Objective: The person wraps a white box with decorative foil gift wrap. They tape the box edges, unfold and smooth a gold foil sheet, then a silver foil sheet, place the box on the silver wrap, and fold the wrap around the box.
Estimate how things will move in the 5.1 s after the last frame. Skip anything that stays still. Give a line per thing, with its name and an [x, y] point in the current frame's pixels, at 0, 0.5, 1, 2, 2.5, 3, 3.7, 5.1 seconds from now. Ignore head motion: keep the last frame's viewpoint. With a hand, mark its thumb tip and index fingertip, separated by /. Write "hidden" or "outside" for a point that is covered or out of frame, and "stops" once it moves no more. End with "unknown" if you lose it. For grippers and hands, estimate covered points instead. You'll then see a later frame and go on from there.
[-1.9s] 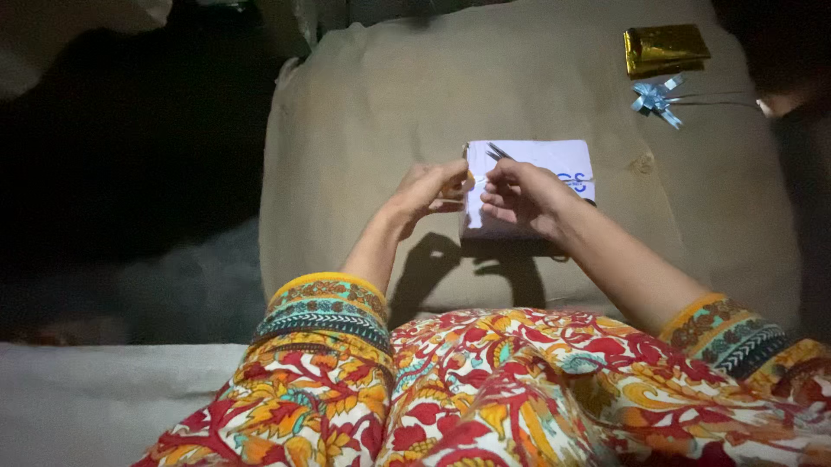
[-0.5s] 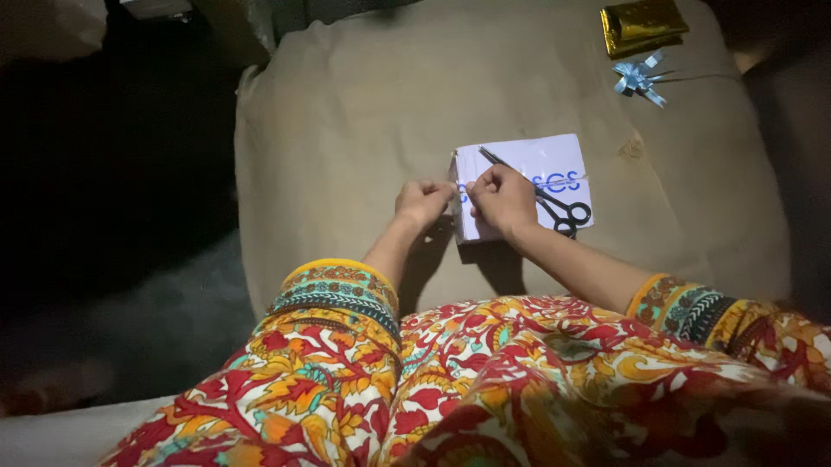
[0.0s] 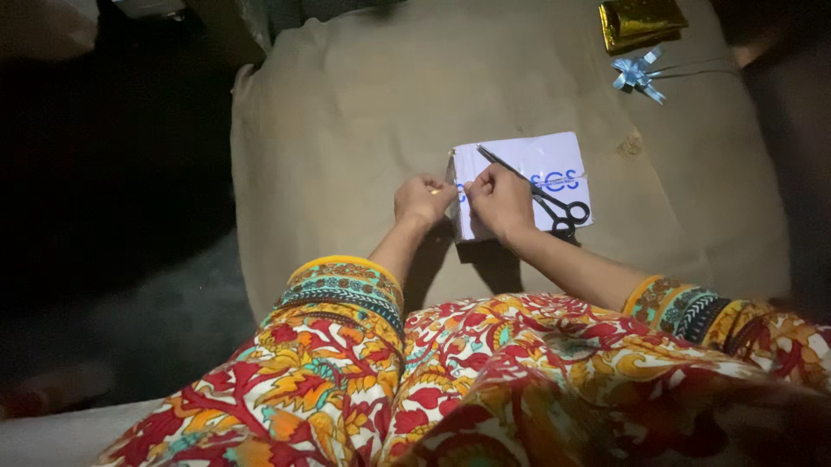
black scissors: [536, 192] [536, 192] [536, 192] [499, 153] [529, 193] stops
left hand: [456, 190]/[444, 192] [456, 195]/[445, 195] [458, 196]/[446, 197] [445, 188]/[433, 194] [444, 186]/[430, 190] [457, 198]/[444, 200] [455, 201]/[453, 207] [453, 207]/[432, 223]
right hand: [469, 185]/[480, 190] [469, 192]/[497, 183] [474, 190]/[491, 179] [498, 183]/[491, 167] [466, 214]/[451, 187] [462, 193]/[468, 183] [463, 201]/[468, 192] [458, 207]/[461, 196]

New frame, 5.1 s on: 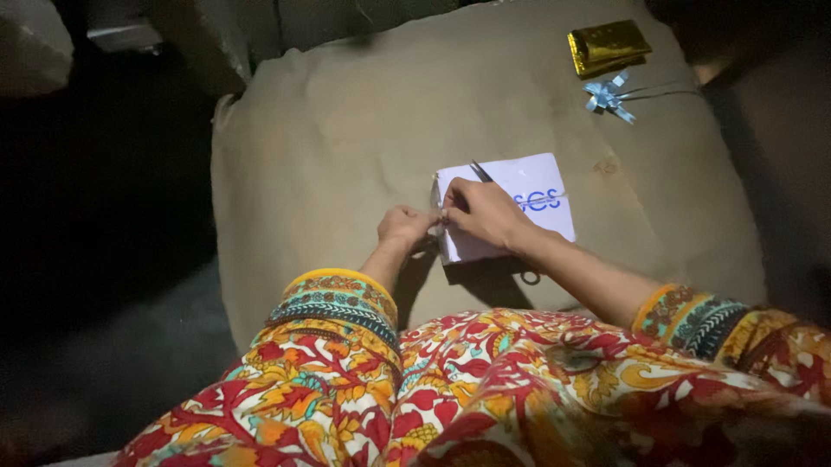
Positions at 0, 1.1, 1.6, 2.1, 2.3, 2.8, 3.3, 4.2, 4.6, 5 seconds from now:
black scissors: [486, 179] [484, 173] [463, 176] [479, 178] [489, 183] [473, 217] [458, 246] [445, 231] [435, 223] [436, 221]
small orange tape roll: hidden hidden hidden [383, 184] [398, 187] [406, 196] [411, 188] hidden hidden hidden
left hand: [444, 214]/[423, 230] [409, 197]/[398, 203] [383, 185]/[374, 193] [398, 181]/[386, 186] [412, 185]/[398, 191] [409, 185]/[410, 188] [409, 180]/[415, 181] [416, 193]/[409, 200] [414, 186]/[419, 193] [412, 189]/[414, 194]
right hand: [449, 213]/[452, 202] [494, 208]/[499, 193] [487, 217]/[496, 193] [498, 216]/[517, 207] [510, 220]/[529, 210] [494, 257]/[501, 260] [476, 276]/[483, 286] [457, 259]/[461, 275] [443, 256]/[461, 269] [454, 253]/[462, 267]

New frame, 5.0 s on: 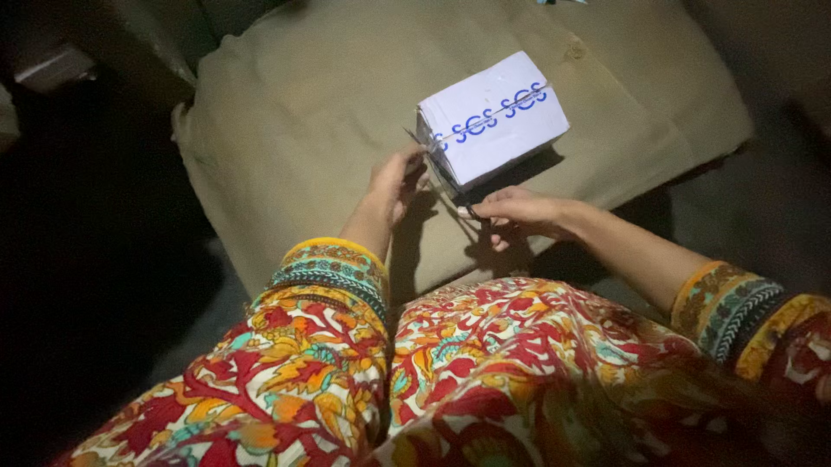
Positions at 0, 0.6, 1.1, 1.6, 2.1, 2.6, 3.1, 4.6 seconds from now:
black scissors: [448, 182] [449, 183] [452, 183] [447, 186] [449, 183] [449, 184] [447, 179] [490, 130]
right hand: [474, 210]/[485, 223] [469, 213]/[489, 225] [472, 215]/[494, 229] [473, 212]/[491, 227] [474, 210]/[494, 226] [473, 210]/[495, 225] [470, 203]/[486, 223] [504, 167]/[521, 156]

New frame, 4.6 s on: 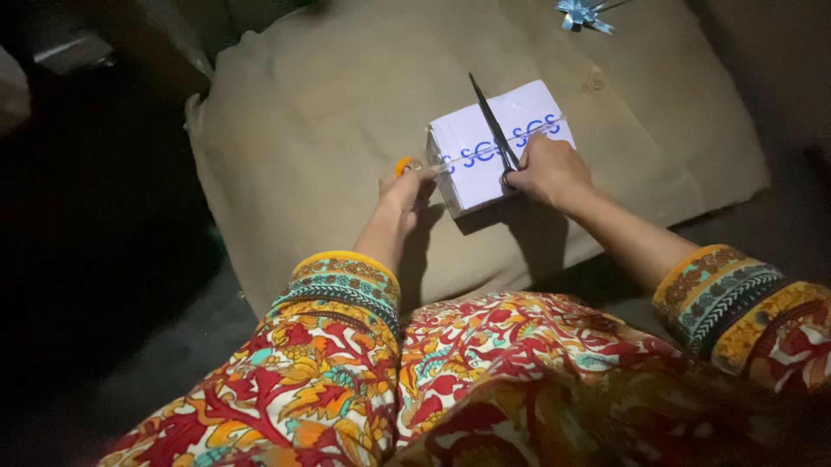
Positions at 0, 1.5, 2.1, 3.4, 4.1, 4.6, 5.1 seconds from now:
black scissors: [501, 143] [481, 99] stops
small orange tape roll: [408, 169] [406, 179] [425, 206] [445, 114] [506, 114] [513, 136] [494, 146]
left hand: [437, 170]/[423, 166] [431, 177]/[427, 176] [432, 183]/[429, 202] [428, 97]/[446, 114] [500, 89]/[514, 107] [508, 114]/[518, 135] [490, 123]/[498, 148]
right hand: [513, 181]/[530, 170] [447, 167]/[465, 163] [448, 166]/[467, 157] [498, 127]/[485, 133] [533, 118]/[521, 121] [530, 142]/[525, 148] [518, 144]/[514, 149]

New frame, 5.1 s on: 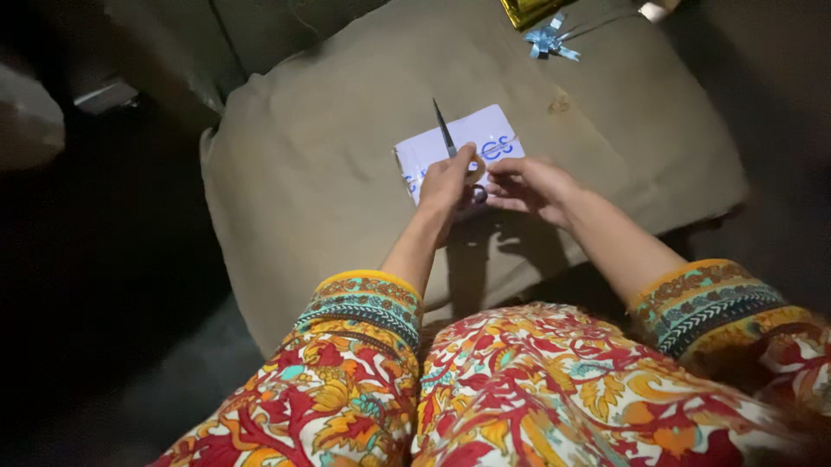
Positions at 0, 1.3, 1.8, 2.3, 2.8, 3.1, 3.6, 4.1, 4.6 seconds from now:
small orange tape roll: [474, 167] [464, 159] [463, 161] [464, 159] [462, 159] [461, 157] [464, 154] [493, 154] [523, 153]
left hand: [469, 146]/[478, 169] [473, 159]/[444, 164] [474, 163]/[443, 168] [472, 166]/[443, 166] [472, 168]/[443, 165] [472, 169]/[441, 162] [474, 166]/[446, 162] [492, 152]/[457, 158] [468, 174]/[448, 176]
right hand: [497, 165]/[493, 170] [492, 151]/[490, 154] [494, 158]/[489, 160] [499, 158]/[497, 164] [487, 169]/[486, 174] [484, 170]/[488, 177] [484, 178]/[494, 187] [524, 152]/[521, 179] [519, 162]/[532, 176]

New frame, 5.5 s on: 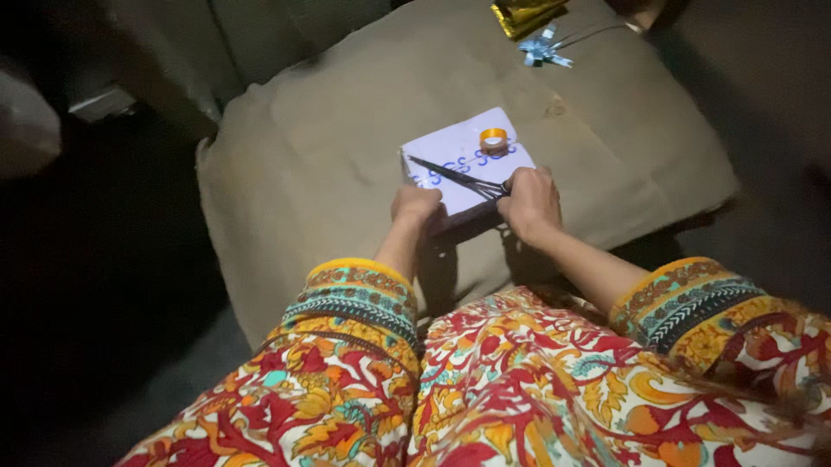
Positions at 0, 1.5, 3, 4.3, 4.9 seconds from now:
black scissors: [467, 180] [499, 209] [489, 175] [548, 154] [552, 168]
small orange tape roll: [493, 141] [451, 154] [449, 149] [447, 115] [459, 125]
left hand: [434, 195]/[432, 203] [453, 166]/[439, 160] [452, 161]/[438, 154] [441, 119]/[448, 125] [465, 137]/[470, 133]
right hand: [508, 203]/[509, 189] [522, 245]/[516, 261] [513, 196]/[508, 220] [556, 183]/[580, 178] [493, 128]/[486, 139]

